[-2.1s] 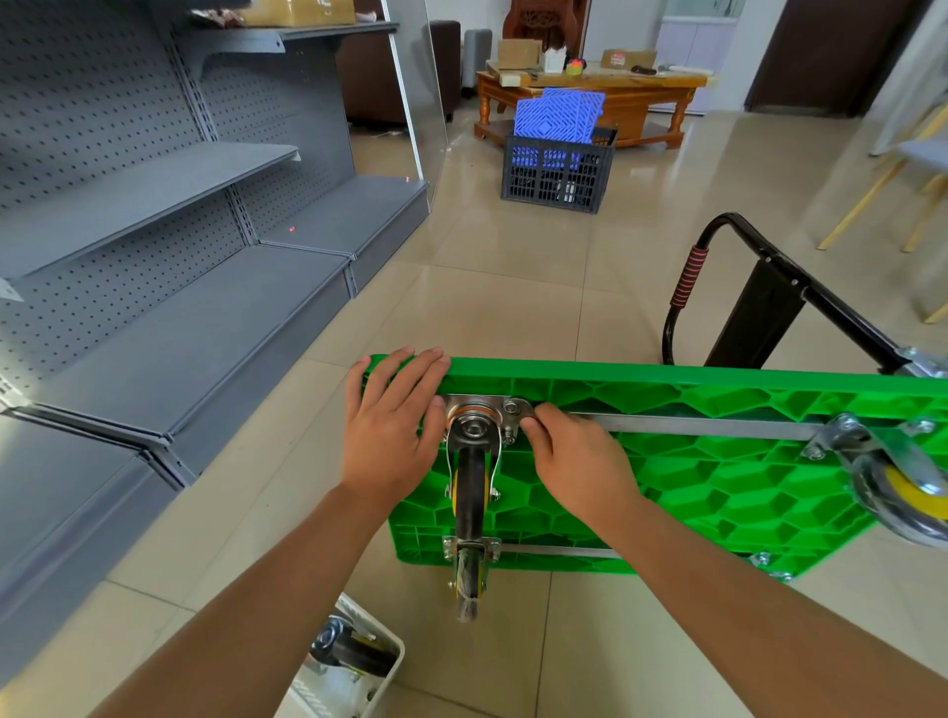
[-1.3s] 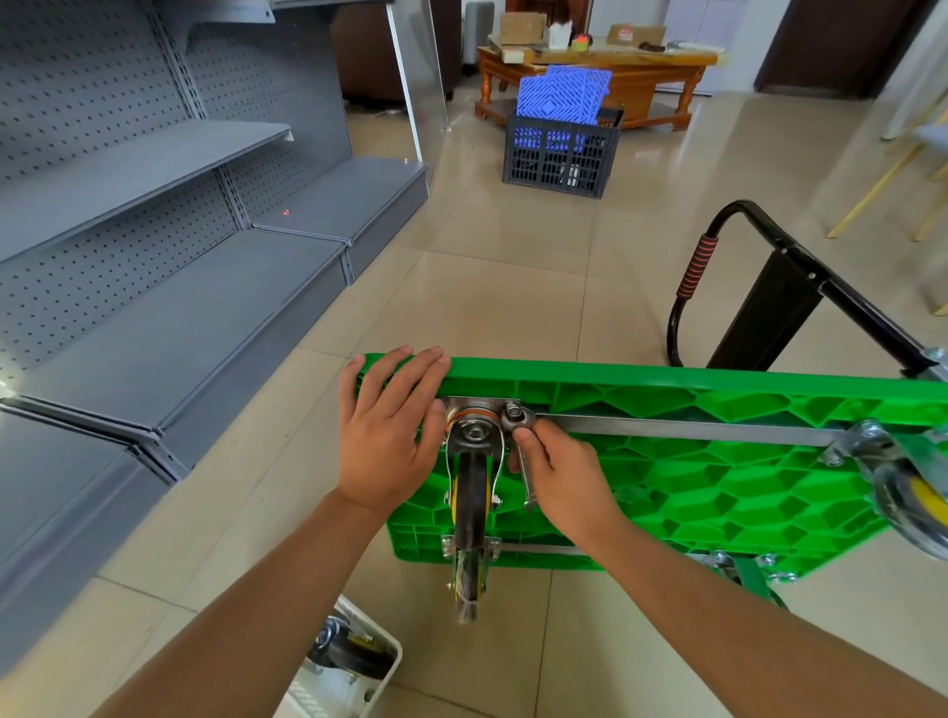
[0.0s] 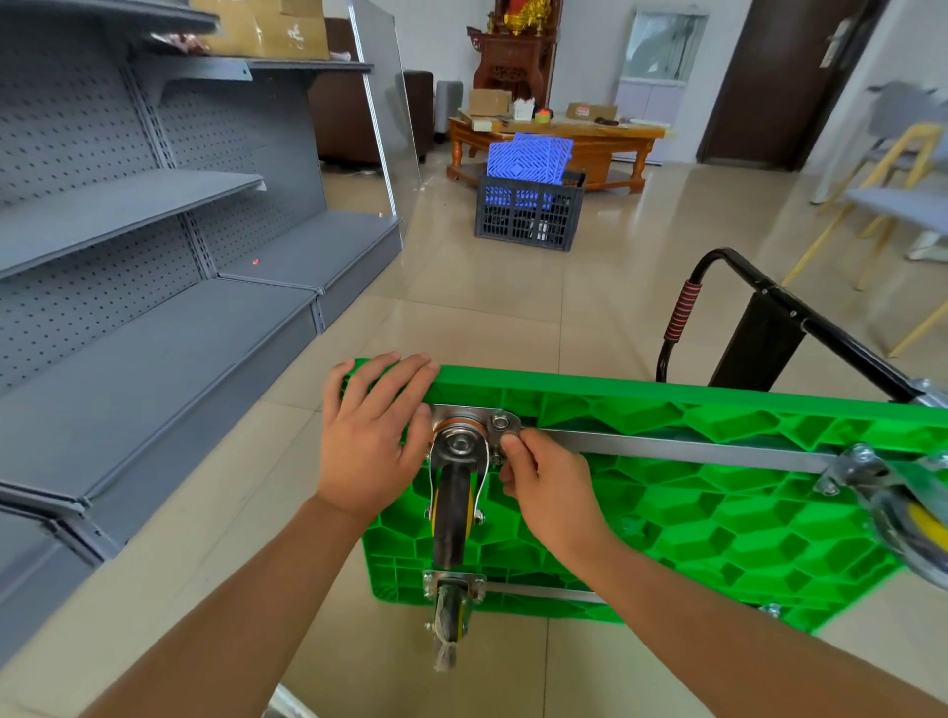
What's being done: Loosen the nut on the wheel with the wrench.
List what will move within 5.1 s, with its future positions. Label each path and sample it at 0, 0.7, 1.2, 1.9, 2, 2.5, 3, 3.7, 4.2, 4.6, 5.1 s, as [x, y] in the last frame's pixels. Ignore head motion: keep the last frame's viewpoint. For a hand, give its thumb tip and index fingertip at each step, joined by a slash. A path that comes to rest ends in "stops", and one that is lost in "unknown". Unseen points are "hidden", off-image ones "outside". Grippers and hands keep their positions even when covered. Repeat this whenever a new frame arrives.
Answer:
silver open-end wrench: [511, 435] [526, 428] [522, 489] [524, 429] [524, 432] [516, 474] [534, 429] [507, 434] [545, 425] [516, 434] [522, 428]
right hand: [507, 437]/[501, 464] [532, 435]/[550, 453] [512, 448]/[503, 469] [526, 434]/[543, 455] [524, 438]/[543, 470] [509, 439]/[505, 470] [537, 434]/[557, 463] [508, 441]/[504, 466] [551, 435]/[553, 457] [517, 445]/[518, 476] [528, 433]/[532, 449]

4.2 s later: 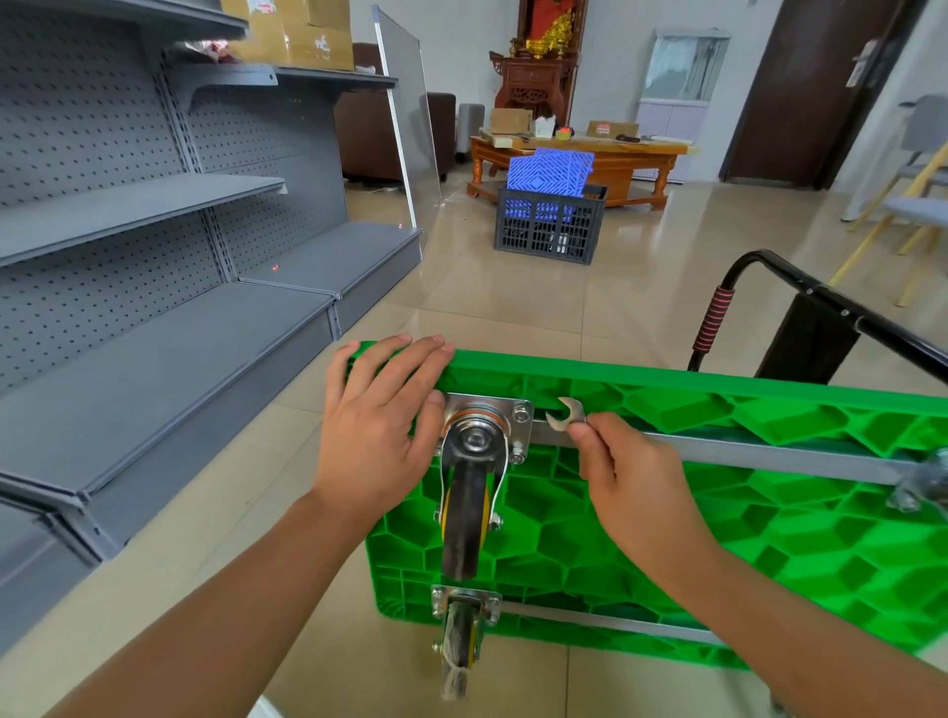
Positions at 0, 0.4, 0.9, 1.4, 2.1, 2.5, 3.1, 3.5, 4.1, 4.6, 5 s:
silver open-end wrench: [572, 416] [538, 428] [545, 420] [532, 427] [533, 420] [561, 412] [543, 477] [558, 405] [564, 514] [542, 517] [534, 519]
right hand: [579, 426]/[581, 452] [540, 441]/[540, 475] [552, 425]/[557, 446] [539, 437]/[539, 466] [531, 423]/[540, 451] [570, 420]/[586, 439] [538, 434]/[535, 462] [573, 406]/[585, 424] [531, 429]/[509, 433] [518, 408]/[512, 427] [514, 408]/[518, 427]

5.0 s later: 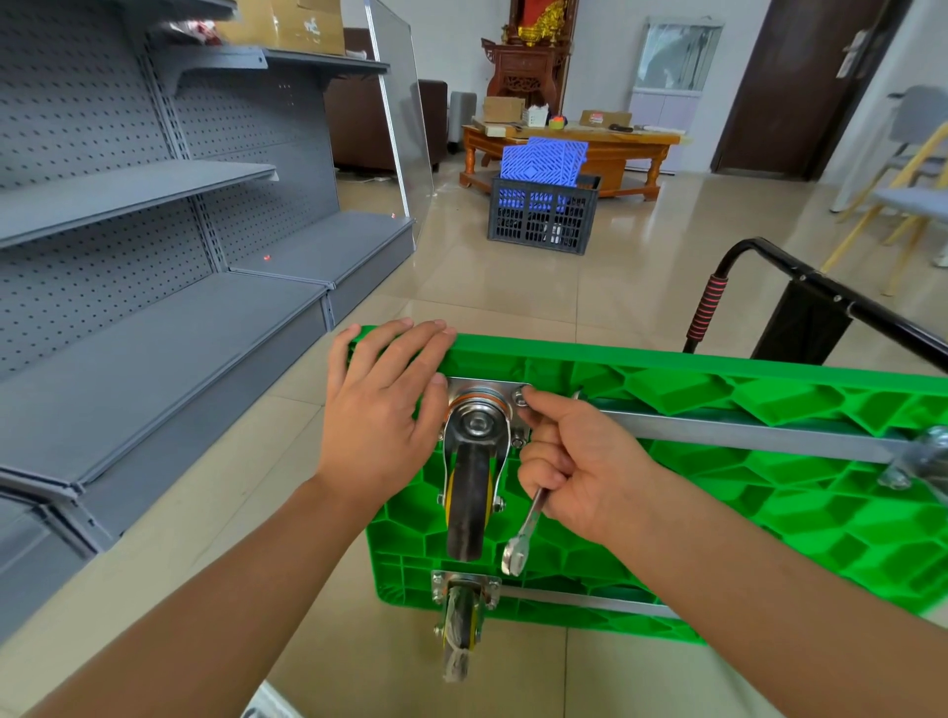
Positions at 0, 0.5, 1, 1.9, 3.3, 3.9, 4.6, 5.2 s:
silver open-end wrench: [538, 500] [532, 500] [532, 497] [533, 500] outside outside [768, 712] [574, 454]
small steel hex nut: [523, 400] [521, 399] [520, 398] [521, 402] [699, 625] [698, 674] outside hidden
left hand: [430, 366]/[442, 328] [431, 367]/[442, 327] [431, 365]/[443, 327] [431, 367]/[442, 328] [647, 642]/[630, 646] outside [605, 671]/[600, 655] [480, 390]/[487, 353]
right hand: [517, 391]/[522, 409] [519, 390]/[516, 408] [512, 389]/[514, 404] [513, 393]/[516, 407] [676, 617]/[689, 639] outside [665, 627]/[686, 646] [583, 463]/[591, 490]

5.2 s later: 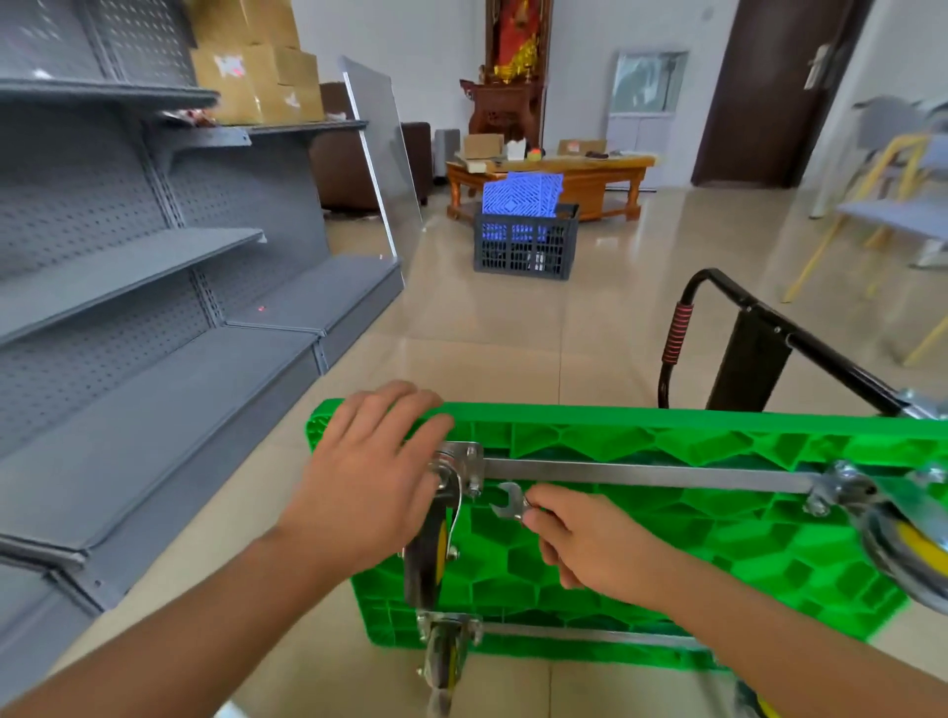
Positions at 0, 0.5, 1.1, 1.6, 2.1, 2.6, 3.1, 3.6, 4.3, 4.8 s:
silver open-end wrench: [517, 505] [503, 517] [492, 515] [482, 525] [481, 511] [483, 510] [482, 508] [485, 508] [500, 504] [493, 521]
left hand: [423, 459]/[433, 422] [373, 473]/[394, 409] [374, 465]/[388, 405] [374, 463]/[389, 404] stops
right hand: [525, 512]/[533, 538] [500, 528]/[502, 553] [492, 525]/[480, 542] [477, 523]/[464, 544] [474, 517]/[473, 546] [474, 524]/[470, 546] [475, 527]/[469, 544] [478, 523]/[482, 541] [497, 518]/[518, 539] [494, 533]/[485, 553]

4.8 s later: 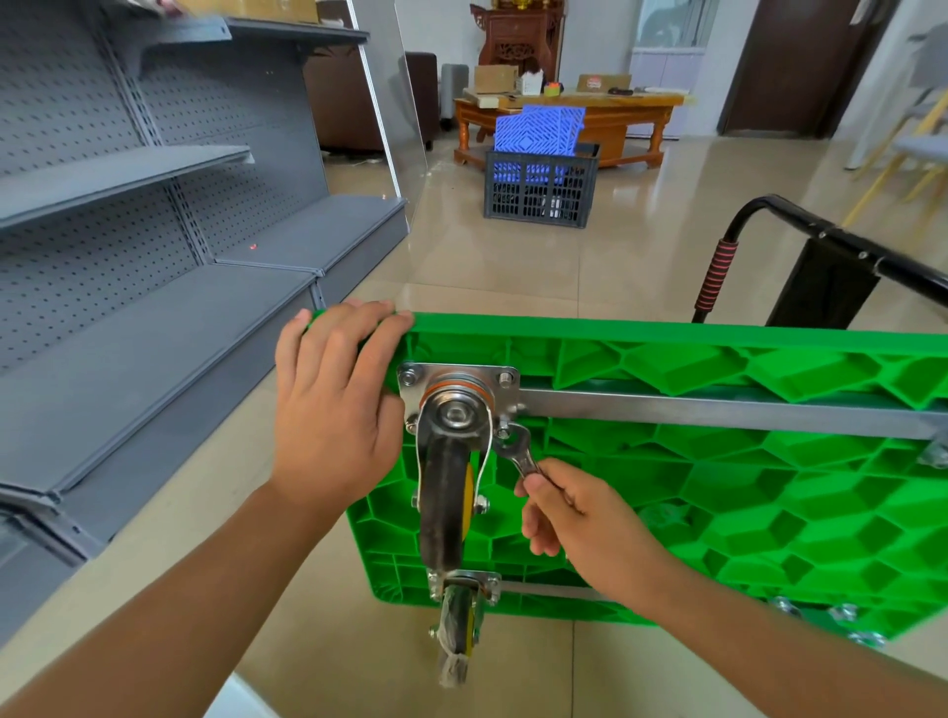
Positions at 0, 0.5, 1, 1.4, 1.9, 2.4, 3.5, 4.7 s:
silver open-end wrench: [526, 466] [509, 496] [514, 474] [520, 460] [534, 447] [530, 472] [522, 455] [519, 496]
right hand: [528, 481]/[516, 504] [505, 480]/[485, 502] [505, 476]/[494, 506] [515, 473]/[516, 503] [542, 456]/[561, 475] [529, 486]/[522, 518] [522, 469]/[523, 501] [512, 473]/[498, 492]

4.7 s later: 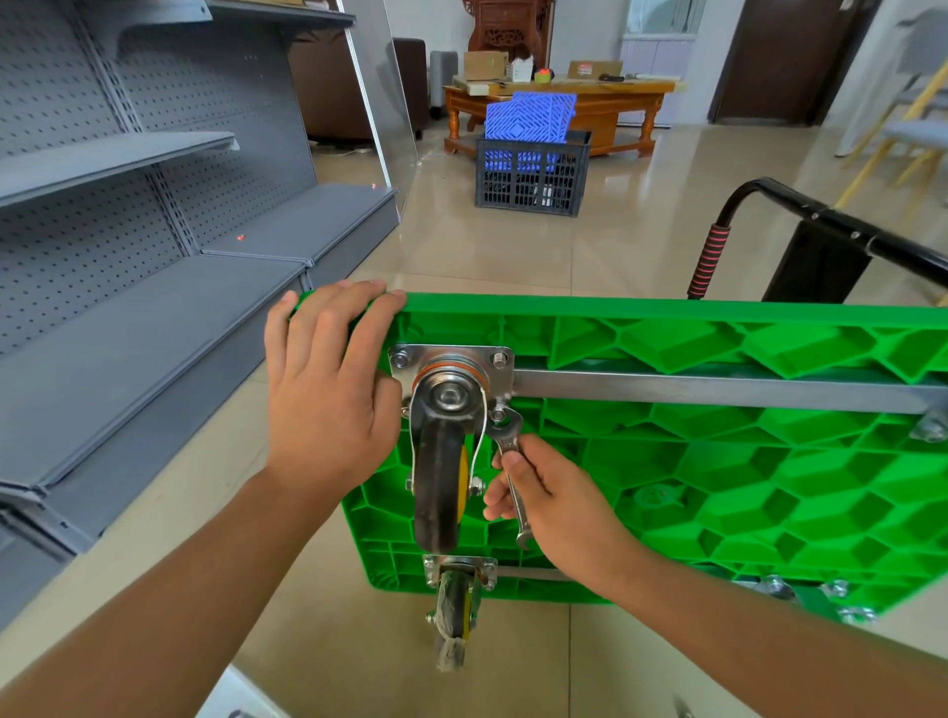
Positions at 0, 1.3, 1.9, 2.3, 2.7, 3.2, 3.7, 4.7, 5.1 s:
silver open-end wrench: [514, 478] [529, 448] [496, 494] [525, 425] [540, 479] [504, 473] [523, 424] [513, 417] [517, 428]
left hand: [370, 366]/[385, 295] [371, 368]/[385, 295] [370, 367]/[387, 292] [372, 366]/[387, 294] [395, 344]/[386, 294] stops
right hand: [507, 456]/[493, 475] [532, 462]/[522, 484] [494, 450]/[476, 475] [530, 429]/[539, 436] [529, 449]/[521, 477] [501, 443]/[485, 468] [534, 434]/[550, 455] [514, 428]/[523, 444] [513, 439]/[509, 466]

